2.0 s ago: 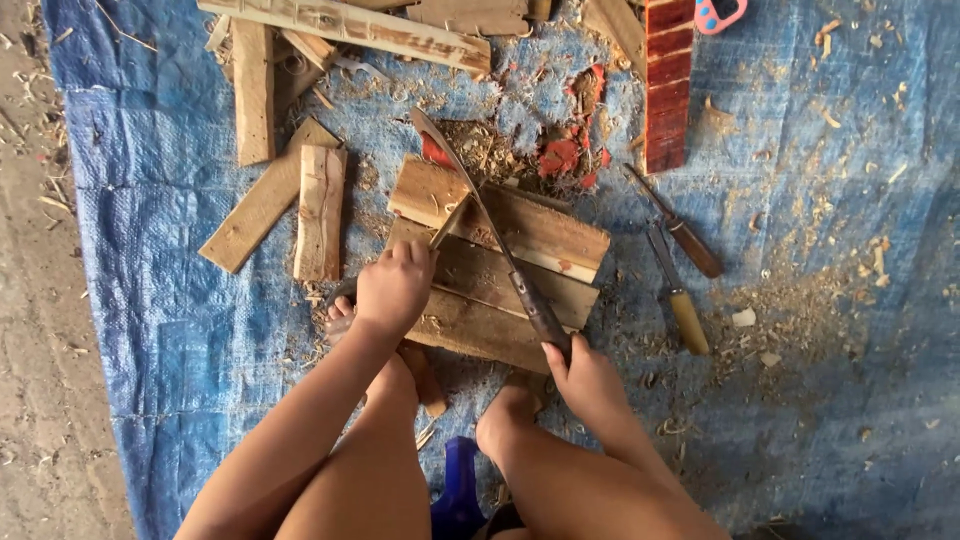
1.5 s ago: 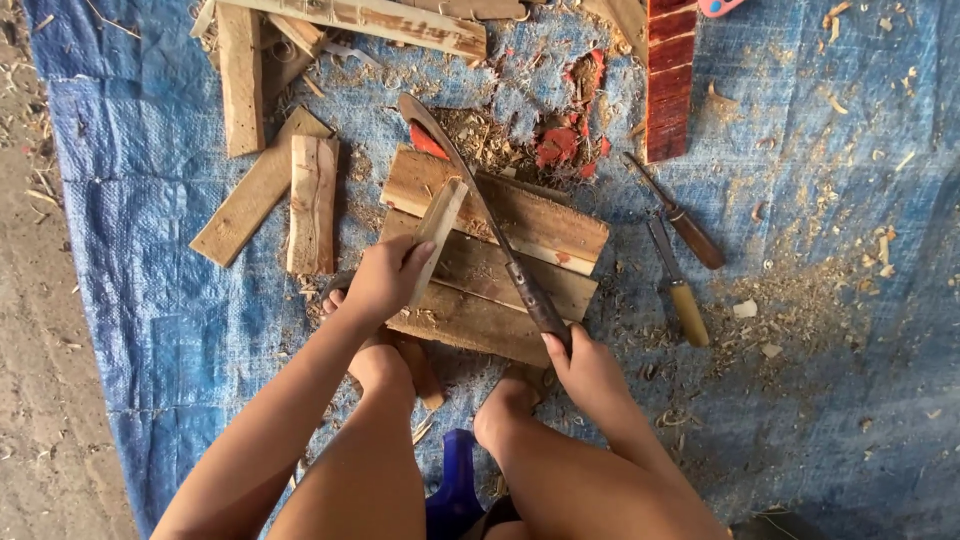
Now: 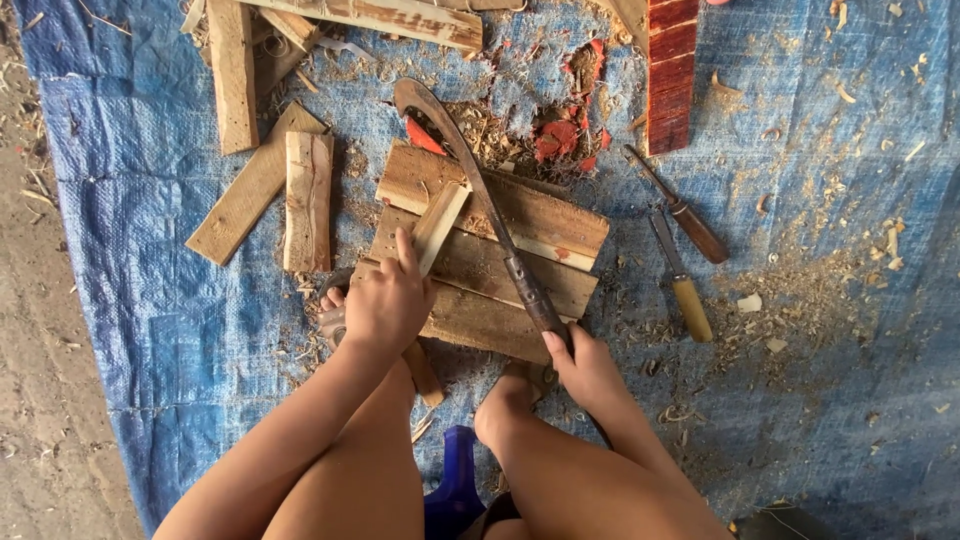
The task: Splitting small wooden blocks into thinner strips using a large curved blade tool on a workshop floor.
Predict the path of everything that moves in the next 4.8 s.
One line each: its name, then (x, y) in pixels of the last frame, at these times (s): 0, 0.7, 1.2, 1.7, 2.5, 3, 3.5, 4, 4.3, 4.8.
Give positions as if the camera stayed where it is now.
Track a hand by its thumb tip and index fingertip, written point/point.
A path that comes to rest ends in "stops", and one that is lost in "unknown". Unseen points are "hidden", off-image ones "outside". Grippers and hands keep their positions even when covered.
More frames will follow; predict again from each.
long curved billhook with dark handle: (511, 258) (511, 262) (519, 251) (539, 255) (517, 253) (535, 243) (538, 240) (551, 242) (544, 239) (562, 236)
short pale wood strip: (430, 234) (430, 234) (430, 225) (438, 217) (429, 218) (427, 216) (441, 229) (439, 230) (450, 222) (447, 243)
left hand: (425, 279)/(398, 231) (411, 262)/(394, 260) (413, 256)/(395, 254) (414, 254)/(397, 251) (415, 249)/(393, 246) (411, 248)/(391, 244) (411, 258)/(420, 224) (435, 260)/(413, 223) (446, 230)/(440, 204) (479, 193)/(479, 183)
right hand: (549, 332)/(557, 350) (548, 342)/(558, 349) (553, 332)/(567, 338) (557, 334)/(571, 334) (547, 328)/(562, 345) (557, 327)/(565, 328) (565, 323)/(576, 325) (572, 327)/(585, 332) (563, 322)/(587, 323) (573, 320)/(584, 325)

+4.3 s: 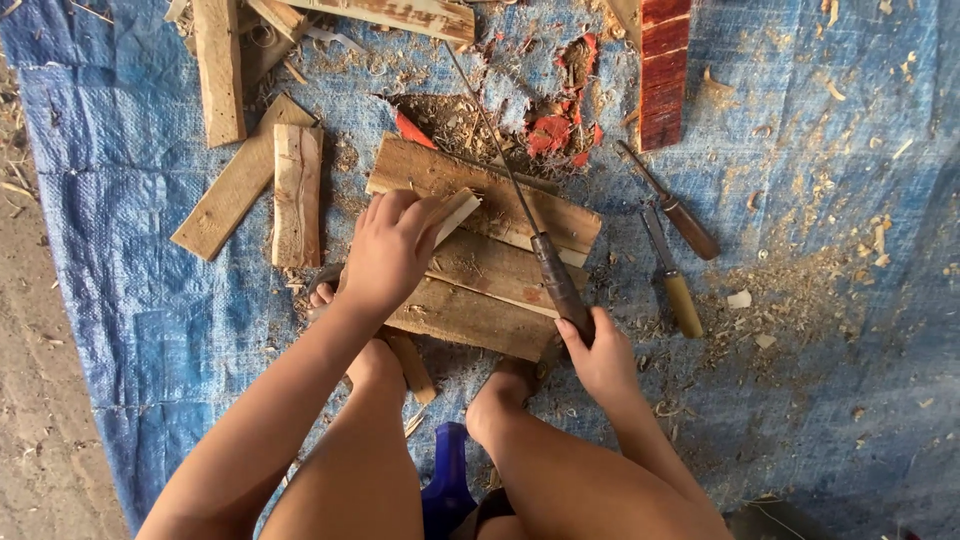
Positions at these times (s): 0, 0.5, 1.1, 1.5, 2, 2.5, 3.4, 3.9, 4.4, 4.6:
long curved billhook with dark handle: (540, 237) (559, 234) (542, 237) (535, 238) (509, 257) (485, 270) (480, 209) (495, 194) stops
short pale wood strip: (446, 219) (442, 240) (438, 268) (448, 274) (464, 284) (476, 286) (499, 294) (503, 298) (601, 296) (547, 272)
left hand: (441, 227)/(436, 200) (475, 190)/(475, 180) (441, 175)/(446, 174) (453, 189)/(452, 192) (476, 231)/(475, 227) (479, 233)/(474, 228) (486, 234)/(479, 232) (487, 238)/(480, 239) (465, 262)/(451, 263) (369, 214)/(388, 202)
right hand: (558, 320)/(582, 321) (568, 318)/(579, 323) (554, 322)/(574, 324) (546, 325)/(578, 318) (528, 337)/(582, 306) (520, 349)/(582, 302) (518, 305)/(540, 266) (484, 357)/(521, 270) (600, 307)/(584, 282) (555, 294)/(565, 277)

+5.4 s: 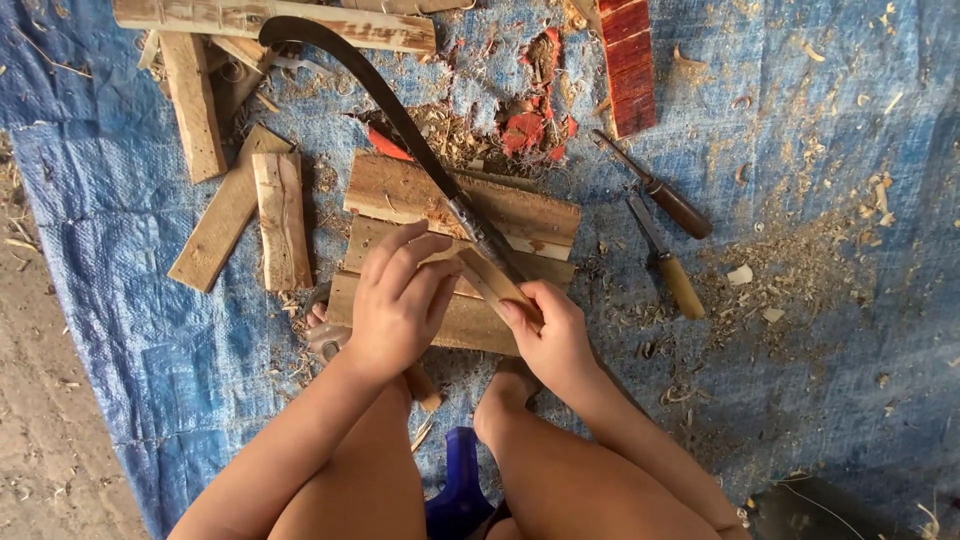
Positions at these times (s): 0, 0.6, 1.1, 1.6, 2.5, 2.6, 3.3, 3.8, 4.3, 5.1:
long curved billhook with dark handle: (456, 199) (456, 199) (456, 199) (456, 199) (456, 199) (456, 199) (456, 199) (499, 211) (471, 210) (485, 245)
short pale wood strip: (490, 283) (508, 301) (478, 296) (484, 302) (500, 313) (502, 313) (439, 309) (405, 414) stops
flat brown wooden slat: (194, 104) (194, 104) (194, 104) (194, 104) (194, 104) (194, 104) (194, 104) (194, 104) (194, 104) (180, 162)
left hand: (458, 265)/(456, 263) (378, 233)/(364, 192) (452, 276)/(454, 278) (465, 293)/(468, 300) (340, 219)/(364, 271) (354, 227)/(382, 282) (443, 306)/(435, 279) (365, 323)/(365, 312) (267, 275)/(269, 269) (231, 204)/(202, 201)
right hand: (501, 306)/(514, 301) (511, 311)/(529, 312) (498, 321)/(518, 317) (514, 296)/(522, 280) (518, 301)/(500, 259) (520, 302)/(501, 261) (551, 300)/(559, 276) (527, 289)/(566, 250) (511, 276)/(537, 244) (529, 317)/(558, 280)

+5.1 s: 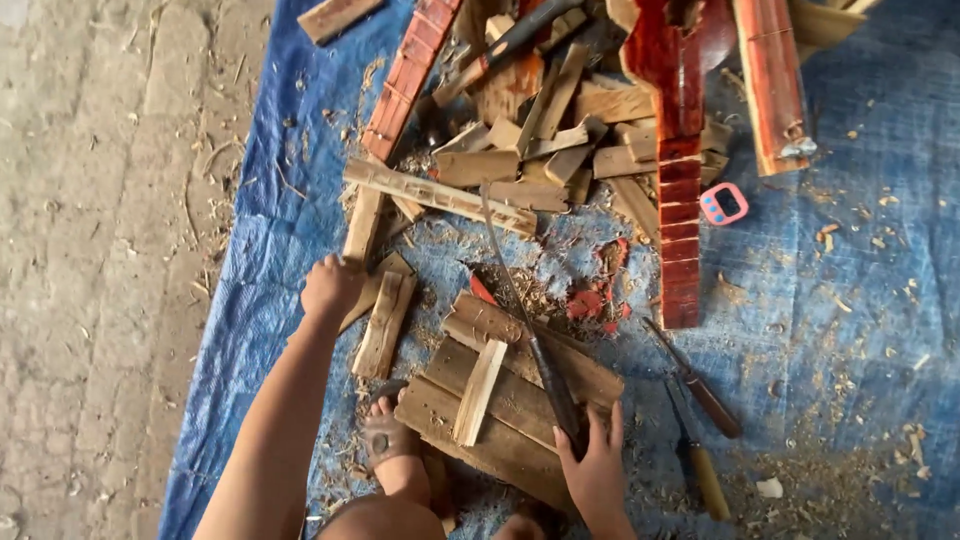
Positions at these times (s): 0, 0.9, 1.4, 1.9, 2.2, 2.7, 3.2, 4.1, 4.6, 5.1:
long curved billhook with dark handle: (537, 342) (537, 349) (579, 356) (572, 378) (564, 382) (583, 395) (572, 400) (538, 415) stops
flat brown wooden slat: (362, 228) (335, 275) (388, 316) (449, 361) (464, 367) (498, 361) (516, 374) (532, 331) (551, 325) (546, 314)
left hand: (358, 275)/(339, 269) (322, 299)/(313, 295) (346, 331)/(342, 311) (403, 337)/(400, 307) (445, 349)/(443, 314) (464, 369)/(465, 343) (471, 363)/(483, 358) (465, 358)/(483, 360) (477, 349)/(477, 349) (478, 354)/(485, 358)
right hand: (556, 434)/(590, 412) (566, 438)/(584, 426) (575, 477)/(588, 468) (557, 496)/(569, 479) (560, 483)/(573, 462) (581, 475)/(574, 461) (556, 477)/(557, 464) (542, 487)/(554, 471) (549, 465)/(535, 493) (550, 468)/(553, 469)

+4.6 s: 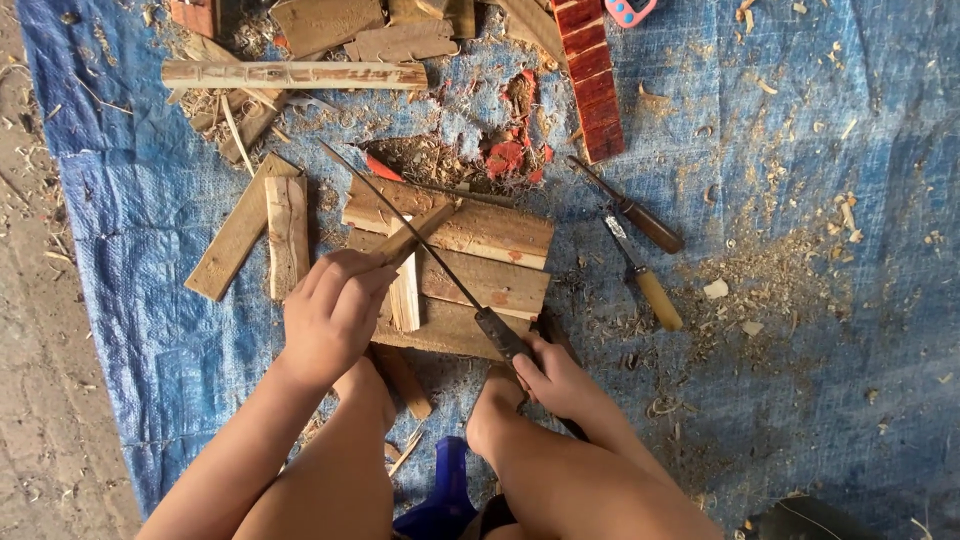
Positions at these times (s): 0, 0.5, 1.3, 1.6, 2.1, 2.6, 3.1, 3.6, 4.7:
long curved billhook with dark handle: (482, 312) (488, 312) (497, 308) (500, 299) (500, 295) (502, 298) (505, 302) (500, 296) (496, 294)
flat brown wooden slat: (405, 240) (400, 239) (402, 232) (401, 231) (398, 228) (402, 226) (407, 227) (415, 221) (416, 220)
left hand: (387, 268)/(387, 268) (389, 272)/(399, 274) (383, 265)/(392, 266) (389, 264)/(402, 268) (387, 261)/(400, 265) (388, 256)/(396, 260) (410, 249)/(418, 253) (413, 247)/(421, 255) (412, 256)/(425, 258)
right hand: (514, 349)/(509, 376) (517, 350)/(523, 347) (526, 346)/(533, 344) (529, 334)/(534, 335) (528, 330)/(535, 329) (529, 337)/(540, 337) (529, 346)/(543, 353) (525, 334)/(537, 344) (521, 331)/(532, 340)

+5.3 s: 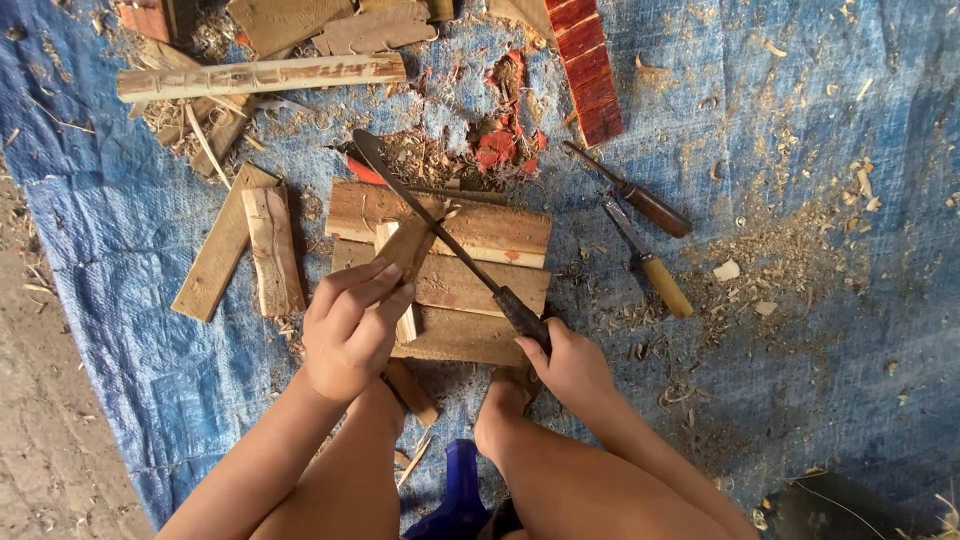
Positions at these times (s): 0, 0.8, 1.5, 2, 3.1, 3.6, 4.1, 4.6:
long curved billhook with dark handle: (499, 291) (512, 286) (506, 297) (505, 293) (488, 303) (488, 314) stops
left hand: (404, 288)/(415, 288) (403, 286)/(417, 291) (400, 286)/(412, 293) (403, 284)/(409, 287) (407, 301)/(408, 303) (390, 294)/(389, 298) (402, 295)/(405, 300) (395, 290)/(395, 297)
right hand: (525, 339)/(546, 336) (535, 331)/(553, 337) (532, 339)/(542, 342) (532, 336)/(540, 341) (520, 343)/(526, 338) (526, 351)/(535, 344) stops

